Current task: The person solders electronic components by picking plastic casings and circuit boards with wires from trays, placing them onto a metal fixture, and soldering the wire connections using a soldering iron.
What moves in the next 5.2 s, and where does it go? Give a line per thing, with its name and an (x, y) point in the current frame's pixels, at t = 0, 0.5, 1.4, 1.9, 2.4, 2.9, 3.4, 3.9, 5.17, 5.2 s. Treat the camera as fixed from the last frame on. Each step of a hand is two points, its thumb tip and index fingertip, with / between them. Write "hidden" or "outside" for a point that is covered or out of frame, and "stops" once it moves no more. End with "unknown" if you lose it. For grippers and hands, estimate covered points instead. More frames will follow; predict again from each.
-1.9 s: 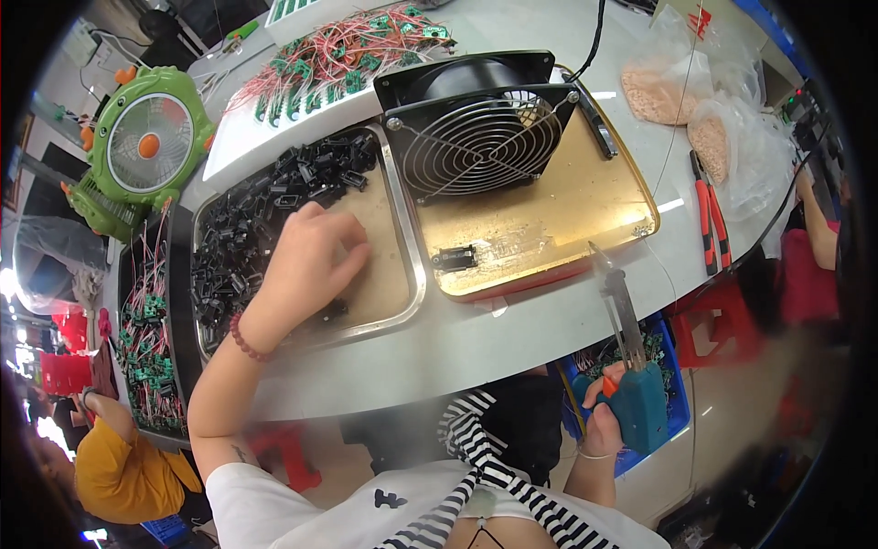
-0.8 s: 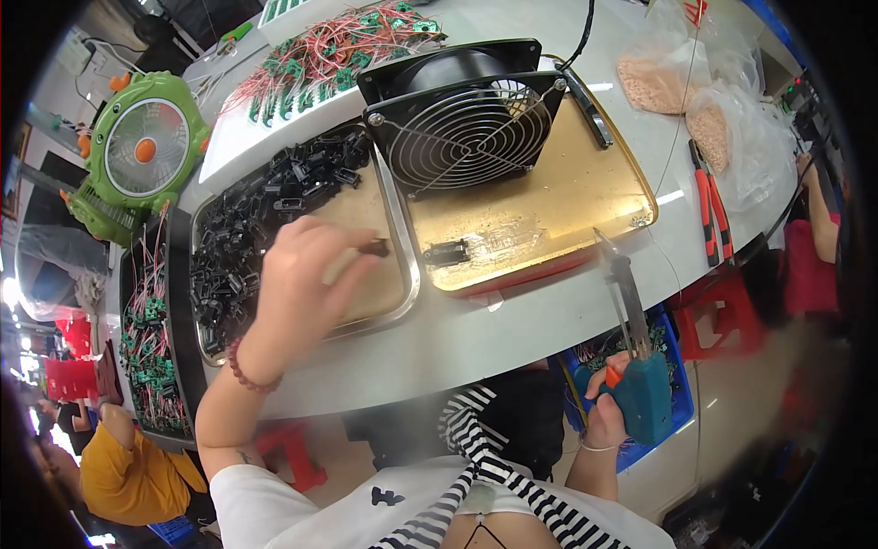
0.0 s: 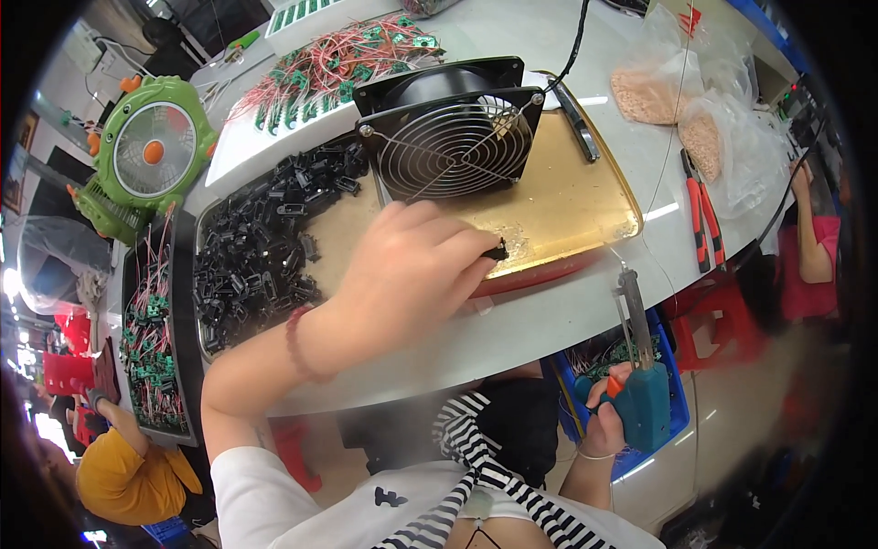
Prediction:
teal soldering gun: (643, 368) (650, 368) (644, 361) (643, 362) (646, 358) (645, 357) (646, 355) (645, 351) (569, 395) (566, 395)
green circuit board with wires: hidden hidden (284, 208) (322, 266) (314, 268) (305, 272) (336, 172) (353, 185) (383, 248) (383, 248)
left hand: (478, 262)/(474, 254) (311, 106)/(308, 108) (263, 159)/(275, 154) (277, 171)/(307, 175) (253, 320)/(263, 294) (266, 260)/(266, 262) (350, 109)/(338, 113) (379, 107)/(369, 108) (416, 246)/(406, 259) (418, 245)/(408, 259)
right hand: (604, 408)/(622, 367) (604, 411)/(622, 370) (601, 402)/(617, 365) (600, 405)/(617, 367) (602, 401)/(618, 365) (600, 405)/(618, 361) (605, 400)/(624, 361) (603, 397)/(620, 359) (535, 428)/(547, 403) (532, 429)/(543, 406)

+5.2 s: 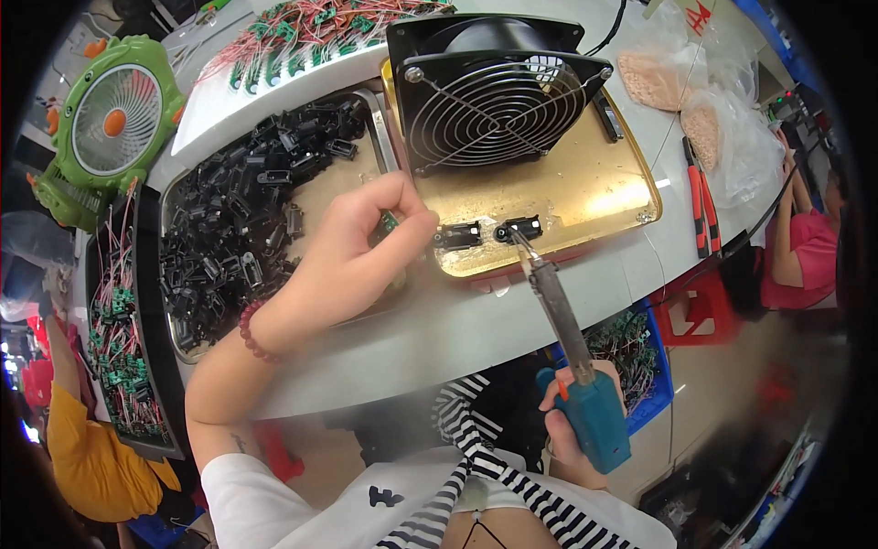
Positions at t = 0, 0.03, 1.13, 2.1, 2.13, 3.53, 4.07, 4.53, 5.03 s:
teal soldering gun: (583, 377) (580, 377) (558, 374) (570, 377) (572, 378) (588, 376) (572, 373) (564, 367) (562, 368)
green circuit board with wires: (388, 222) (389, 222) (400, 225) (409, 222) (409, 222) (398, 285) stops
left hand: (430, 220)/(415, 235) (432, 219)/(418, 235) (428, 221)/(409, 234) (429, 224)/(414, 233) (429, 224)/(414, 233) (420, 247)/(408, 229) (399, 240)/(399, 231) stops
right hand: (550, 413)/(560, 386) (546, 413)/(557, 389) (516, 415)/(532, 388) (521, 417)/(529, 397) (520, 419)/(525, 398) (538, 414)/(546, 377) (533, 407)/(543, 389) (524, 406)/(539, 380) (523, 404)/(536, 376)

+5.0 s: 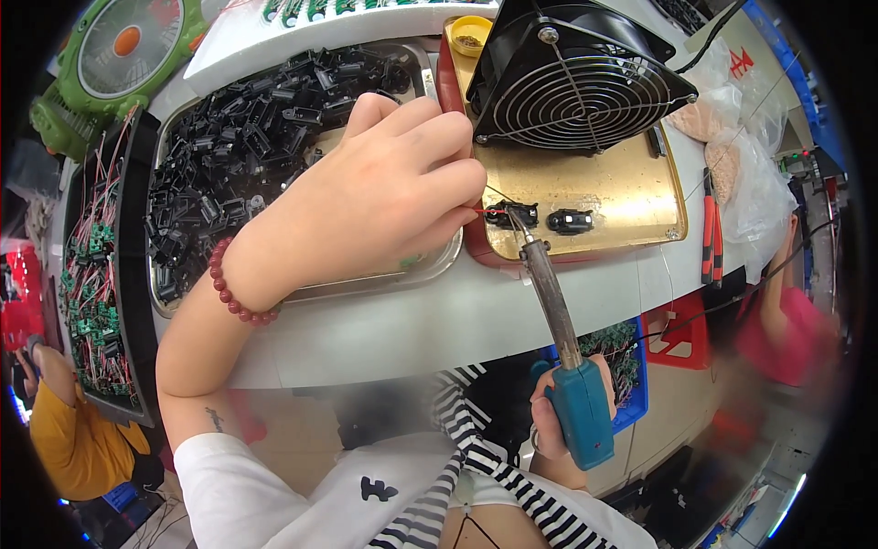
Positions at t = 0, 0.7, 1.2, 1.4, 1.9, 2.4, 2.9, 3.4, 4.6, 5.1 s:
teal soldering gun: (572, 366) (585, 371) (604, 372) (601, 361) (622, 349) (617, 341) (611, 345) (612, 358) (615, 358) (612, 367)
black plastic casing: (512, 215) (512, 215) (512, 215) (501, 209) (196, 264) hidden hidden hidden hidden hidden
green circuit board with wires: (412, 259) (412, 257) (430, 212) (427, 214) (109, 208) (111, 227) (102, 239) hidden hidden hidden
green circuit board with wires: hidden hidden hidden hidden hidden hidden hidden hidden (412, 164) (384, 152)
left hand: (445, 207)/(452, 203) (453, 208)/(455, 201) (455, 184)/(425, 157) (461, 199)/(427, 174) (50, 124)/(65, 117) (34, 186)/(40, 185) (60, 175)/(53, 183) (272, 13)/(271, 10) (347, 183)/(340, 178) (405, 169)/(397, 144)
right hand: (527, 398)/(547, 372) (539, 403)/(552, 386) (556, 401)/(565, 376) (553, 395)/(563, 369) (580, 392)/(595, 348) (572, 389)/(585, 346) (570, 386)/(581, 347) (573, 403)/(587, 360) (585, 395)/(589, 361) (580, 406)/(584, 372)

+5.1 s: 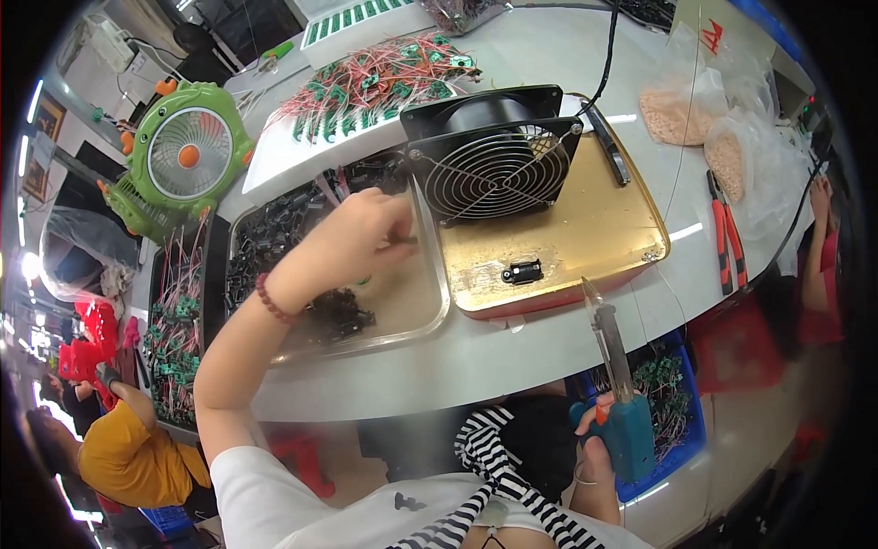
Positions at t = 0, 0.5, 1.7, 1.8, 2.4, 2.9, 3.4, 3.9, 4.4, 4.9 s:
teal soldering gun: (624, 399) (634, 392) (641, 386) (640, 387) (646, 399) (641, 399) (640, 398) (620, 400) (612, 400) (608, 400)
green circuit board with wires: (391, 243) (379, 181) (386, 174) (380, 174) (425, 269) (448, 264) (467, 269) (476, 271) (478, 280) (484, 276)
left hand: (409, 253)/(400, 235) (381, 145)/(381, 160) (384, 111)/(379, 111) (362, 118)/(359, 117) (451, 281)/(465, 273) (477, 280)/(488, 260) (498, 276)/(497, 271) (504, 272)/(495, 268) stops
right hand: (590, 440)/(598, 408) (591, 437)/(610, 396) (596, 436)/(616, 391) (593, 435)/(615, 393) (598, 442)/(625, 396) (594, 443)/(618, 399) (592, 440)/(616, 395) (577, 436)/(593, 398) (570, 436)/(576, 422) (566, 433)/(574, 418)

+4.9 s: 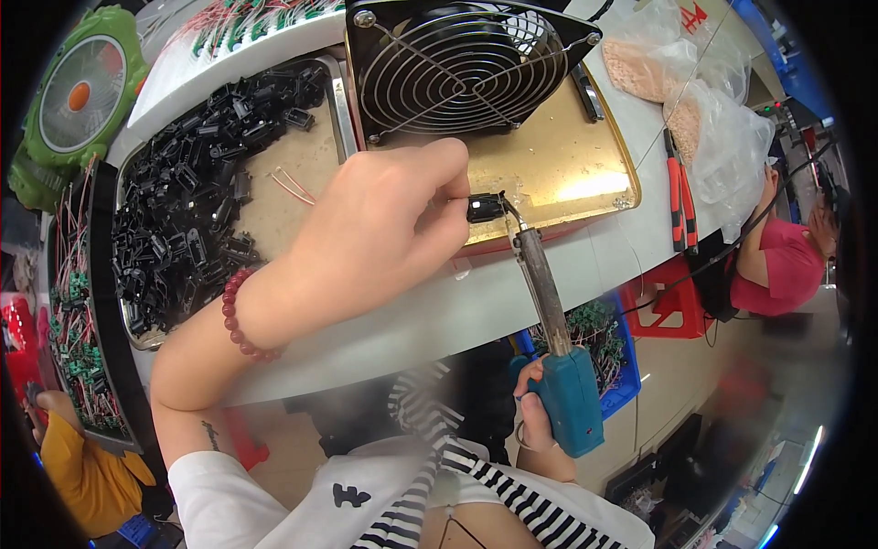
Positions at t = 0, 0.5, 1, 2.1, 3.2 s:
teal soldering gun: (561, 354) (555, 356) (561, 354) (597, 358) (596, 353)
green circuit board with wires: (428, 210) (432, 212) hidden (436, 243) (414, 233)
right hand: (517, 390)/(525, 374) (516, 394)/(530, 370) (518, 393)/(531, 371) (547, 407)/(567, 351) (549, 403)/(564, 349)

